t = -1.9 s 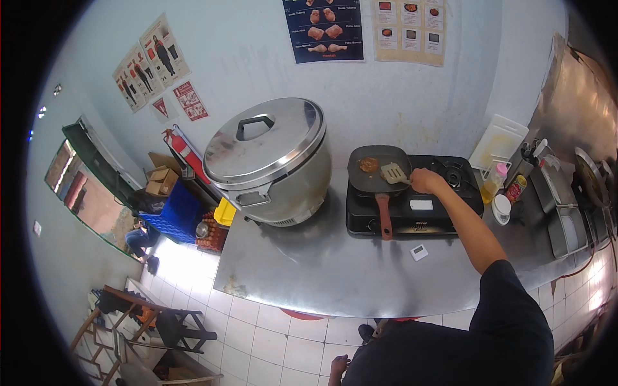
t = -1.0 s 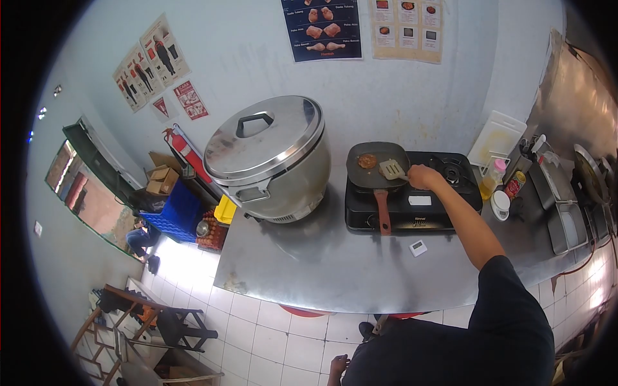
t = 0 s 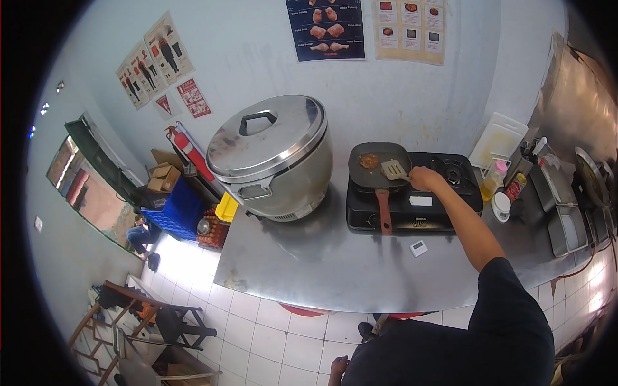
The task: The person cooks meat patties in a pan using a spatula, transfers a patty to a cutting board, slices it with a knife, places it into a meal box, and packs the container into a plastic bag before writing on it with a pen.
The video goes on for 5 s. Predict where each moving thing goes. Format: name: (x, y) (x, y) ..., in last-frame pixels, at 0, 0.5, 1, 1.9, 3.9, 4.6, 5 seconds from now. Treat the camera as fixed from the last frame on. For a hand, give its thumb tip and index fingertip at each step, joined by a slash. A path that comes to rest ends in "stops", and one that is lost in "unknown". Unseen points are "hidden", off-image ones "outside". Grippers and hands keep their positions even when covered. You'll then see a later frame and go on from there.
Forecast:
left hand: (347, 356)/(346, 357) (348, 355)/(347, 357) (348, 355)/(348, 358) (348, 356)/(348, 359) outside outside outside

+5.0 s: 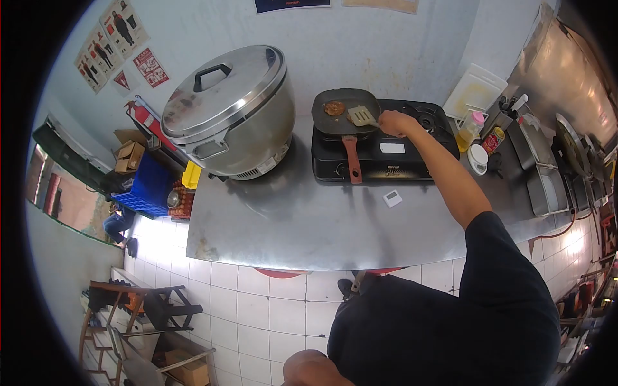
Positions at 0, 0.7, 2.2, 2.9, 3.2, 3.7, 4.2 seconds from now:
beige slotted spatula: (369, 121) (371, 119) (350, 85) (366, 94) (361, 95) (356, 96) (363, 91)
dark brown meat patty: (334, 108) (334, 108) (334, 108) (346, 108) (345, 109) (340, 107) (351, 104)
right hand: (389, 127)/(384, 128) (387, 128)/(384, 128) (369, 87)/(364, 85) (390, 101)/(383, 97) (385, 101)/(376, 98) (378, 100)/(369, 98) (385, 95)/(381, 93)

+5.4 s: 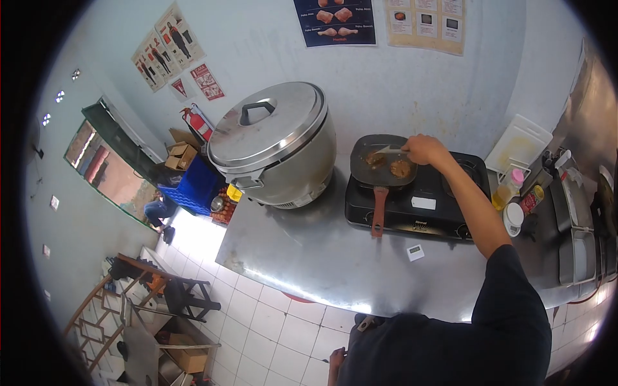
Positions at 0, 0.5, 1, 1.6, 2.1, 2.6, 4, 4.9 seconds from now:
beige slotted spatula: (391, 151) (394, 145) (403, 149) (408, 165) (404, 161) (411, 161) (404, 160) (403, 157)
golden brown meat patty: (400, 169) (400, 169) (400, 169) (391, 175) (388, 165) (396, 171) (385, 167) (390, 165)
right hand: (412, 153)/(402, 150) (415, 151)/(406, 147) (425, 155)/(417, 150) (432, 170)/(421, 165) (425, 171)/(422, 167) (431, 165)/(425, 164) (426, 163)/(419, 159) (424, 161)/(418, 157)

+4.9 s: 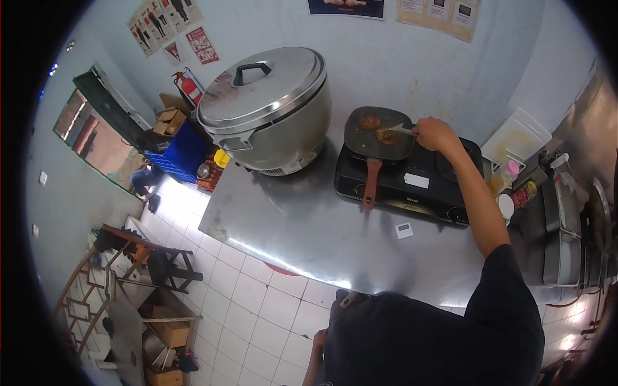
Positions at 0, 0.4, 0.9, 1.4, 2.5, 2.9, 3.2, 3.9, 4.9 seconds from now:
beige slotted spatula: (402, 130) (404, 131) (405, 132) (406, 132) (399, 148) (395, 142) (390, 139) (386, 128) (375, 122)
golden brown meat patty: (387, 137) (388, 139) (388, 139) (389, 140) (359, 143) (359, 137) (357, 135) (357, 136) (363, 140)
right hand: (424, 136)/(417, 132) (427, 137)/(418, 132) (428, 138)/(418, 132) (428, 139)/(419, 133) (421, 147)/(422, 153) (421, 143)/(421, 150) (416, 141)/(415, 148) (406, 137)/(402, 135) (401, 127)/(390, 119)

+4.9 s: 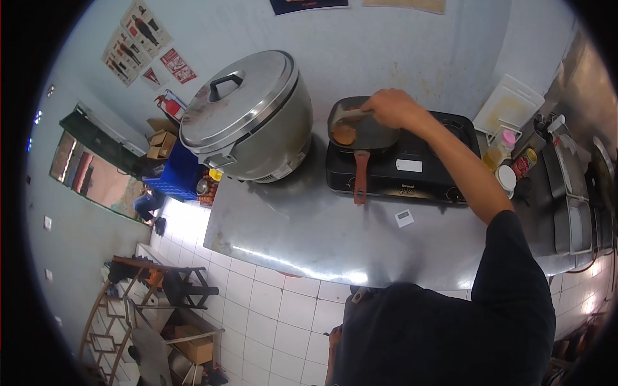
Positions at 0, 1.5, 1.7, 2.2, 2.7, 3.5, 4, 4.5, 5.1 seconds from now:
beige slotted spatula: (351, 114) (389, 122) (389, 125) (383, 123) (384, 121) (398, 118) (391, 133) (381, 133) (374, 122)
golden brown meat patty: (344, 134) (371, 133) (370, 133) (367, 125) (369, 125) (361, 132) (352, 135) (341, 134) (344, 134)
right hand: (379, 114)/(366, 108) (415, 131)/(408, 121) (417, 135)/(410, 125) (410, 133)/(403, 124) (409, 133)/(402, 125) (423, 125)/(422, 127) (418, 127)/(420, 133) (413, 129)/(413, 135) (406, 120)/(412, 126)

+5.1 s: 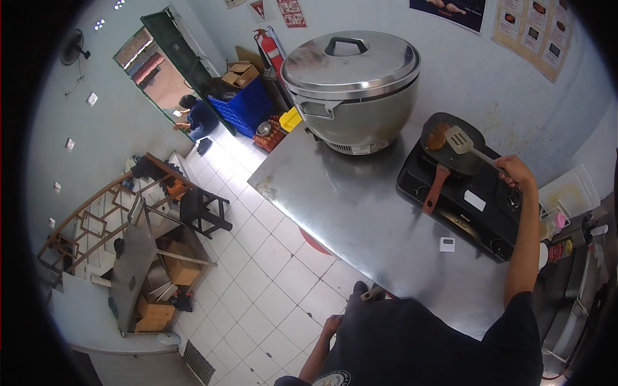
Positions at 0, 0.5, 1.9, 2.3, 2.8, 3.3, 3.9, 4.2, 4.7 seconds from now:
beige slotted spatula: (471, 149) (478, 135) (485, 151) (482, 147) (490, 142) (488, 158) (474, 135) (460, 125) (476, 135)
dark brown meat patty: (443, 129) (447, 130) (468, 149) (467, 143) (461, 146) (457, 144) (441, 131) (443, 133) (446, 134)
right hand: (498, 161)/(500, 169) (491, 148)/(491, 139) (500, 167)/(498, 159) (499, 166)/(496, 158) (509, 155)/(506, 149) (508, 163)/(510, 170) (498, 146)/(495, 152) (480, 137)/(478, 138) (491, 145)/(491, 147)

